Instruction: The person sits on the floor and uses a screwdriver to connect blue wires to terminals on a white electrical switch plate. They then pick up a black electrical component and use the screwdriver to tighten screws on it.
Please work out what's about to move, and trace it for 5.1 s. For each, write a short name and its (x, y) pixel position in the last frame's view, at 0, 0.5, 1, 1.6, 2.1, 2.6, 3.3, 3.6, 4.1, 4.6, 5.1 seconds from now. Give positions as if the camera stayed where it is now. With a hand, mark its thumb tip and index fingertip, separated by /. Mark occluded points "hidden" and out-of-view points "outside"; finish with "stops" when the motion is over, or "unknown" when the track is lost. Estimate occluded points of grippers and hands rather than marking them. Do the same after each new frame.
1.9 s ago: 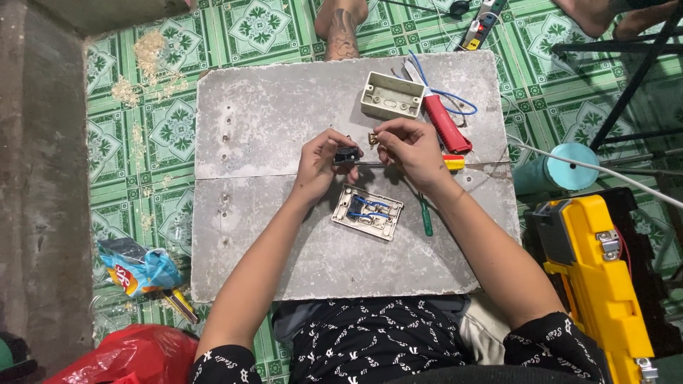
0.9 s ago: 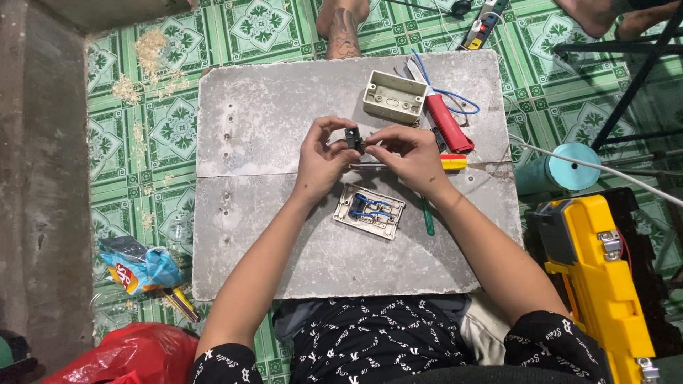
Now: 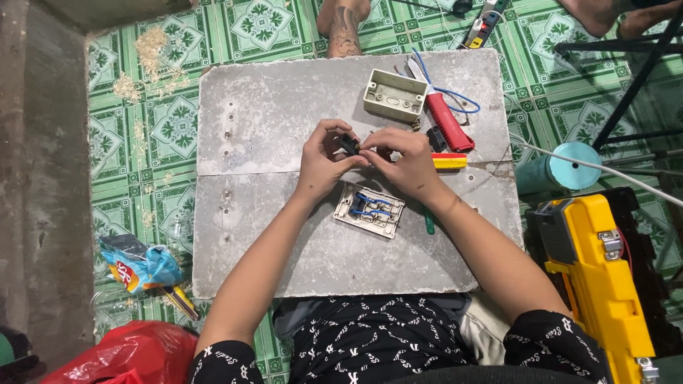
black switch module: (348, 144) (343, 134) (332, 126) (347, 141) (353, 140) (355, 142) (330, 125) (335, 127) (340, 132) (354, 142) (351, 146)
small brass terminal: (357, 148) (347, 166) (346, 163) (358, 145) (360, 136) (365, 133) (348, 137) (351, 138) (356, 140) (365, 134) (358, 140)
left hand: (365, 159)/(348, 130) (333, 128)/(342, 119) (335, 130)/(325, 109) (352, 145)/(354, 133) (357, 151)/(357, 128) (361, 155)/(358, 129) (338, 128)/(337, 114) (344, 132)/(342, 117) (350, 140)/(350, 124) (358, 151)/(350, 133) (362, 157)/(355, 137)
right hand: (364, 152)/(365, 145) (364, 156)/(363, 147) (353, 169)/(351, 159) (366, 152)/(362, 141) (369, 146)/(361, 132) (375, 139)/(368, 127) (366, 153)/(362, 132) (368, 158)/(354, 137) (366, 155)/(360, 142) (373, 140)/(373, 131) (364, 150)/(365, 142)

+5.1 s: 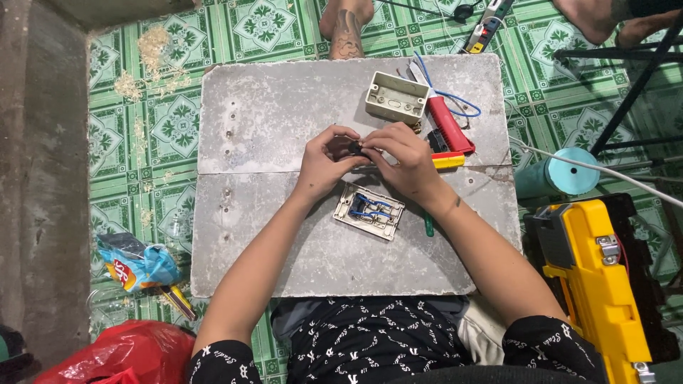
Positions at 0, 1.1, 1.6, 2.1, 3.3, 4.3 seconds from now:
green-handled screwdriver: (428, 220) (428, 220) (428, 220) (428, 220) (428, 220) (439, 193)
left hand: (364, 159)/(357, 138) (348, 139)/(355, 124) (347, 142)/(356, 123) (356, 149)/(366, 135) (359, 151)/(367, 139) (347, 145)/(355, 134)
right hand: (366, 152)/(368, 144) (375, 151)/(375, 144) (378, 141)/(379, 136) (377, 146)/(377, 139) (395, 143)/(392, 135) (440, 194)/(450, 186)

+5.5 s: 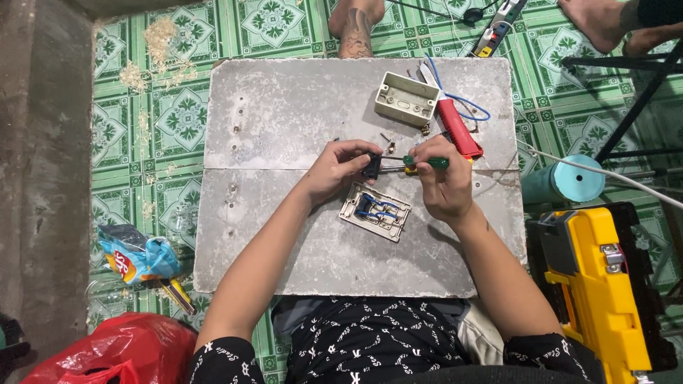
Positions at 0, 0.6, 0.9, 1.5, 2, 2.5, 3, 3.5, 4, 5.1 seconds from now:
green-handled screwdriver: (419, 161) (415, 162) (413, 161) (408, 154) (405, 154) stops
right hand: (419, 162)/(420, 156) (411, 162)/(415, 158) (415, 160)/(415, 150) (412, 158)/(417, 137) (408, 157)/(411, 139) (410, 153)/(413, 138) (412, 151)/(408, 132) (412, 151)/(408, 132) (412, 149)/(415, 123) (407, 155)/(415, 134)

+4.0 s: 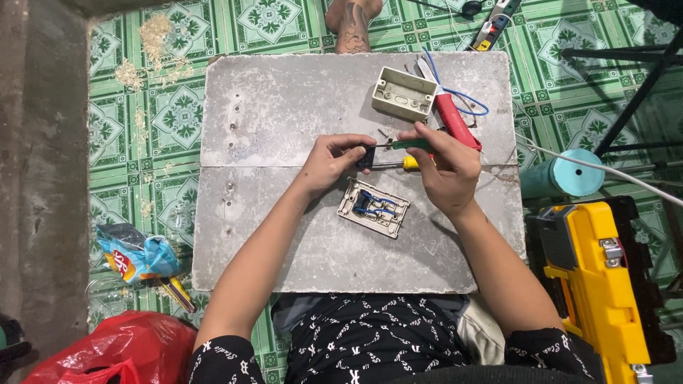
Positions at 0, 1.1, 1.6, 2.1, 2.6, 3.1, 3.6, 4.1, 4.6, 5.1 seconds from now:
black switch module: (366, 157) (365, 155) (366, 154) (365, 153) (365, 151) (363, 146) (341, 132) (302, 125) (314, 144) (323, 149)
green-handled screwdriver: (406, 144) (403, 147) (407, 142) (406, 139) (407, 139) (438, 144) (423, 149) (409, 156) (403, 158) (402, 157)
small terminal screw: hidden hidden hidden hidden hidden hidden hidden (328, 148) (343, 155) (358, 163)
left hand: (365, 151)/(374, 144) (363, 148)/(373, 143) (365, 150)/(371, 133) (364, 148)/(369, 134) (364, 147)/(369, 135) (362, 142)/(367, 129) (340, 127)/(345, 115) (300, 119)/(313, 123) (329, 150)/(322, 145) (337, 157)/(334, 152)
right hand: (411, 148)/(414, 122) (406, 153)/(414, 133) (414, 144)/(419, 121) (417, 144)/(422, 116) (410, 148)/(423, 115) (438, 135)/(441, 118) (411, 147)/(408, 140) (402, 157)/(391, 148) (397, 165)/(386, 153) (393, 163)/(385, 151)

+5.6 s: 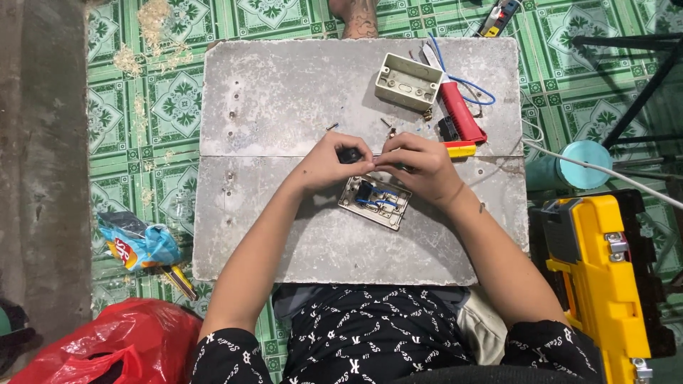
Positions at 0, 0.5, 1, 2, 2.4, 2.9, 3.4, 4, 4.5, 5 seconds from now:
black switch module: (348, 155) (348, 149) (355, 141) (367, 138) (372, 140) (366, 135) (364, 134) (368, 137) stops
green-handled screwdriver: (409, 167) (413, 168) (413, 165) (411, 164) (407, 165) (414, 158) (411, 148) (407, 150) stops
small terminal screw: (374, 162) (379, 169) (377, 149) (379, 155) (376, 154) hidden hidden hidden hidden hidden
left hand: (371, 169)/(367, 167) (353, 138)/(368, 149) (352, 140)/(374, 130) (366, 147)/(371, 126) (371, 150)/(375, 129) (366, 142)/(369, 120) (363, 140)/(368, 118) (367, 143)/(372, 122) (367, 143)/(373, 123) (369, 146)/(377, 126)
right hand: (379, 169)/(379, 158) (385, 173)/(389, 169) (392, 159)/(381, 147) (387, 159)/(388, 149) (384, 162)/(383, 151) (411, 161)/(390, 140) (405, 151)/(408, 137) (401, 151)/(402, 136) (397, 156)/(404, 143) (398, 157)/(402, 145)

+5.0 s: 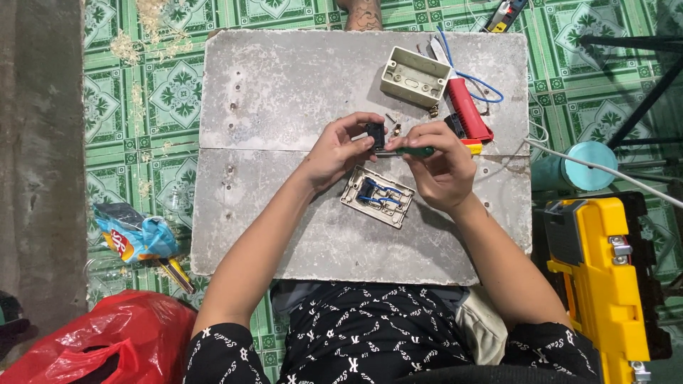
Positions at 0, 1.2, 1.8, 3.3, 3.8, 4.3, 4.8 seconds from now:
right hand: (403, 154)/(409, 142) (403, 152)/(415, 133) (408, 146)/(417, 125) (404, 150)/(416, 131) (407, 149)/(413, 133) (412, 145)/(419, 121) (400, 152)/(414, 131)

